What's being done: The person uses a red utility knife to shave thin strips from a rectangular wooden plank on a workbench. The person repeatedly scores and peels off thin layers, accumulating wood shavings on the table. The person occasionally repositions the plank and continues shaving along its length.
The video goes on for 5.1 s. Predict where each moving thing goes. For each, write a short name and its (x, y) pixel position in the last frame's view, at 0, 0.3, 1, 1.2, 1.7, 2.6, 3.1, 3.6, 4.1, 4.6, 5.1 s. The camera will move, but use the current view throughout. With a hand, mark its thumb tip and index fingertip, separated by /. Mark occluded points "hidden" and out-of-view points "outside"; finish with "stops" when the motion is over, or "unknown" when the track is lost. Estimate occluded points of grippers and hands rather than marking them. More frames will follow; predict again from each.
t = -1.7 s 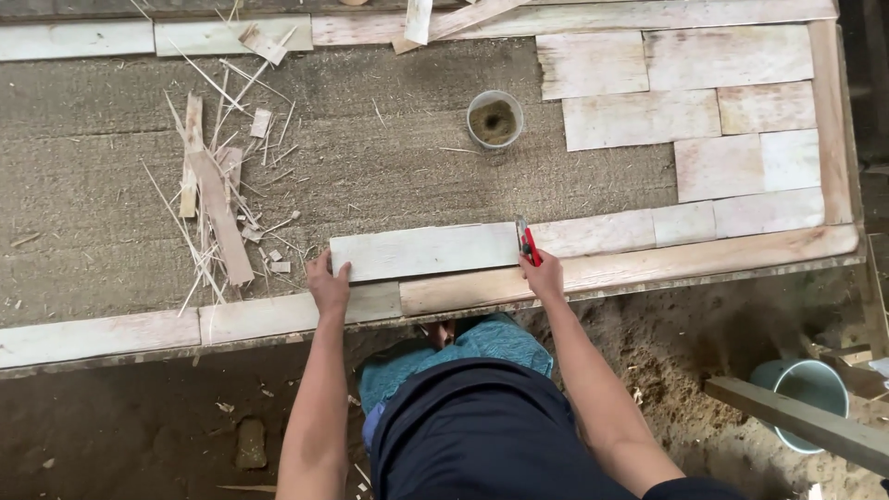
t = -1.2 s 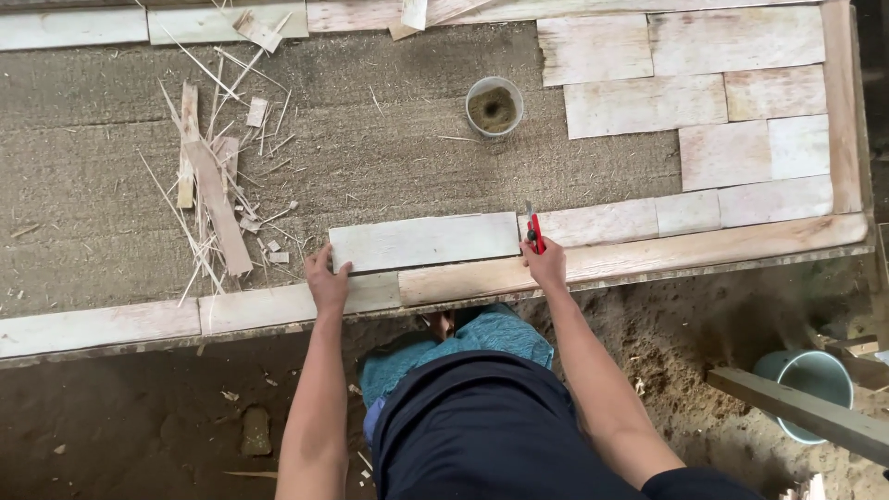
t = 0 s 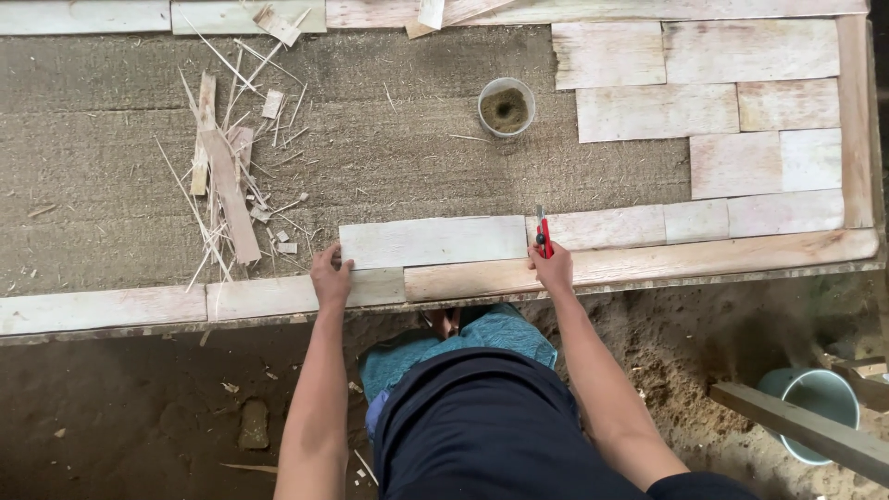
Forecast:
pale rectangular wooden plank: (433, 242) (430, 236) (436, 202) (373, 139) (385, 161) (381, 158) stops
red utility knife: (543, 236) (543, 227) (548, 195) (538, 197) (487, 206) (414, 143) (404, 133) (406, 153) (407, 167) (410, 177) (412, 183)
left hand: (352, 262)/(338, 246) (357, 250)/(335, 238) (346, 232)/(346, 234) (359, 236)/(359, 235) (406, 232)/(401, 248) (397, 193)/(392, 169) stops
right hand: (527, 253)/(529, 249) (525, 242)/(529, 237) (550, 191)/(538, 190) (541, 192)/(531, 194) (484, 197)/(478, 202) (407, 155)/(416, 155) (395, 145)/(407, 147) (397, 166)/(412, 164) (397, 181)/(411, 182) (400, 193)/(414, 193) (403, 201)/(417, 201)

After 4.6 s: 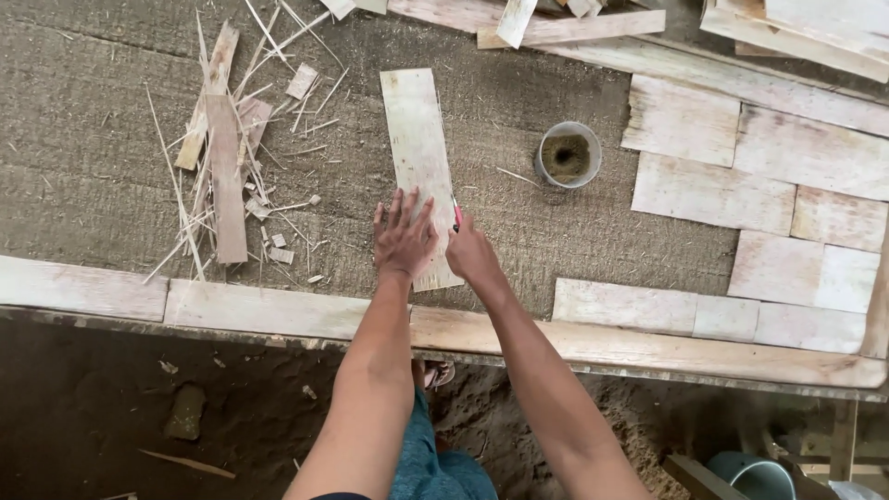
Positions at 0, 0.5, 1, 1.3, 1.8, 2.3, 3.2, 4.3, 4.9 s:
red utility knife: (458, 218) (459, 226) (460, 240) (461, 249) (464, 261) (470, 283) (503, 275) (461, 115) (450, 127)
long thin wood sliver: hidden hidden hidden hidden (457, 211) (457, 211) (509, 211) (513, 201) (513, 201)
left hand: (431, 224)/(434, 197) (431, 226)/(433, 198) (432, 225)/(432, 198) (432, 227)/(431, 199) (433, 227)/(431, 199) (433, 228)/(431, 200) (414, 221)/(411, 199) (425, 221)/(426, 192) (425, 222)/(426, 194)
right hand: (444, 236)/(456, 236) (445, 246)/(458, 246) (450, 258)/(460, 258) (451, 268)/(460, 269) (453, 282)/(462, 283) (456, 301)/(466, 300) (487, 295)/(494, 302) (451, 127)/(462, 132) (437, 143)/(453, 140)

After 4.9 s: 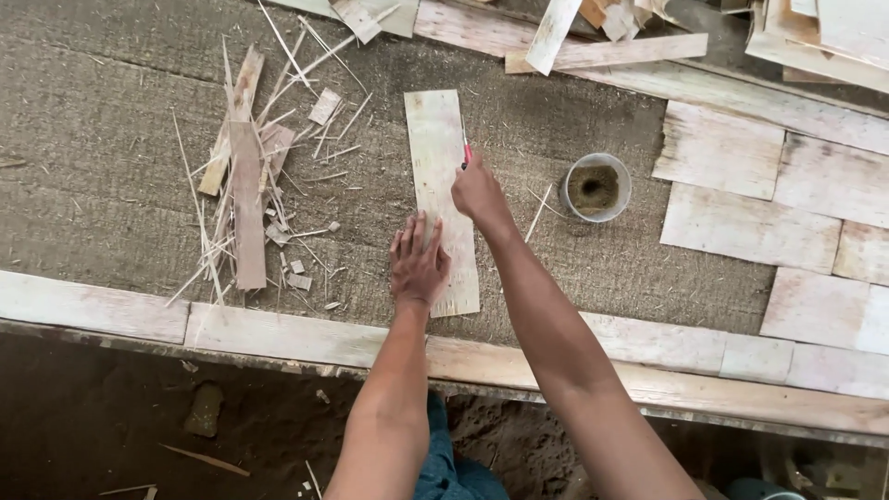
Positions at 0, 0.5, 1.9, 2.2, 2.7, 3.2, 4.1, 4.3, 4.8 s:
pale rectangular wooden plank: (442, 203) (440, 201) (442, 201) (445, 206) (447, 212) (479, 175) (442, 219) (442, 219) (436, 213)
red utility knife: (468, 154) (471, 210) (518, 260) (491, 264) (483, 264) (543, 220) (499, 194) (468, 125) (478, 201)
long thin wood sliver: (532, 228) (532, 228) (507, 230) (317, 136) stops
left hand: (439, 247)/(441, 219) (437, 248)/(438, 220) (440, 249)/(433, 222) (424, 254)/(436, 233) (419, 274)/(432, 257) (427, 188)/(433, 186) (423, 194)/(406, 165) (425, 208)/(400, 178) (431, 230)/(412, 197)
right hand: (454, 172)/(471, 166) (459, 227)/(469, 224) (502, 274)/(509, 271) (462, 282)/(483, 278) (460, 282)/(467, 288) (520, 222)/(514, 229) (467, 208)/(471, 217) (449, 139)/(445, 141) (456, 227)/(464, 222)

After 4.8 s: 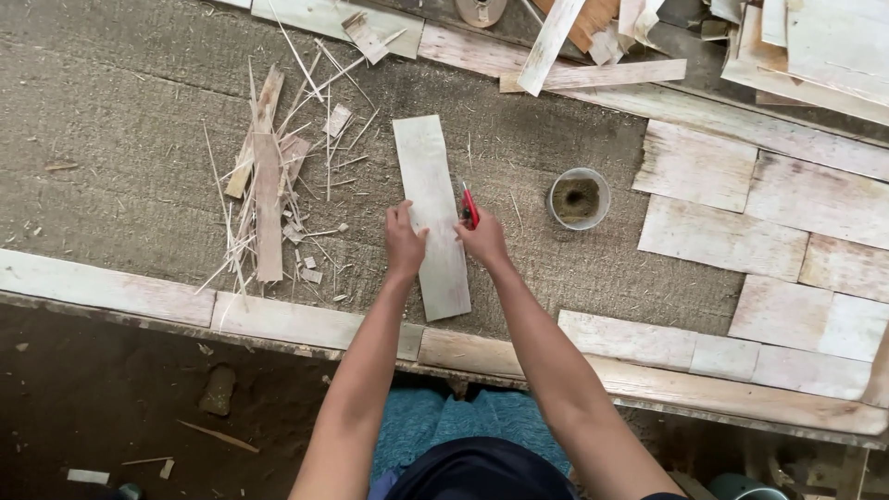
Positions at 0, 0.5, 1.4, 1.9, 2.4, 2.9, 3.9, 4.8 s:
red utility knife: (469, 208) (453, 165) (454, 226) (463, 267) (495, 285) (493, 250) (518, 270) (467, 264)
left hand: (427, 233)/(411, 203) (442, 237)/(437, 195) (441, 234)/(436, 192) (443, 233)/(436, 193) (442, 232)/(439, 192) (451, 228)/(462, 221) (467, 209)/(463, 208) (414, 271)/(416, 257)
right hand: (450, 231)/(457, 226) (439, 181)/(454, 177) (442, 244)/(457, 242) (451, 282)/(461, 281) (475, 296)/(486, 301) (473, 271)/(487, 267) (500, 285)/(502, 283) (435, 293)/(468, 275)

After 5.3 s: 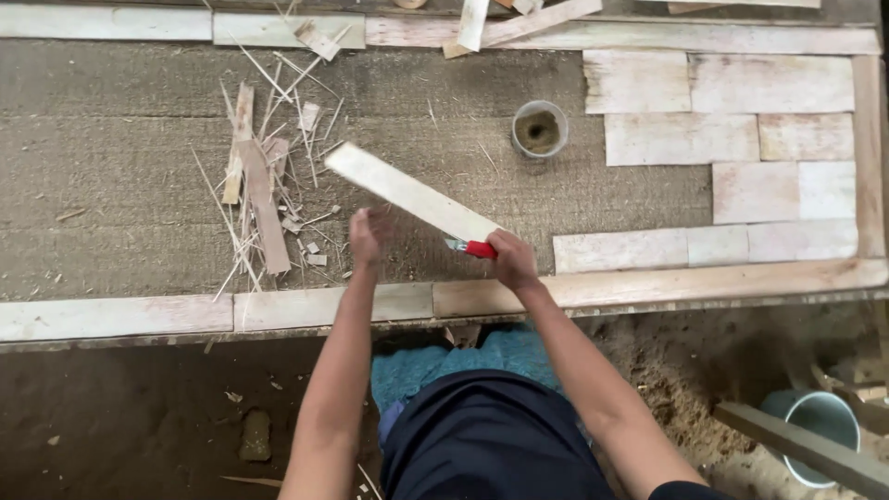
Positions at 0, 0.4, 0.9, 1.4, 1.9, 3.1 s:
pale rectangular wooden plank: (417, 199) (440, 228) (451, 239) (462, 255) stops
red utility knife: (476, 249) (547, 247) (556, 242) (565, 246) stops
left hand: (361, 208)/(375, 209) (363, 238)/(349, 210) (377, 244)/(351, 223) (392, 273)/(370, 253) stops
right hand: (486, 250)/(492, 250) (536, 256)/(538, 262) (542, 253)/(543, 254) (552, 262)/(552, 259) (554, 260)/(553, 256) (558, 260)/(560, 254)

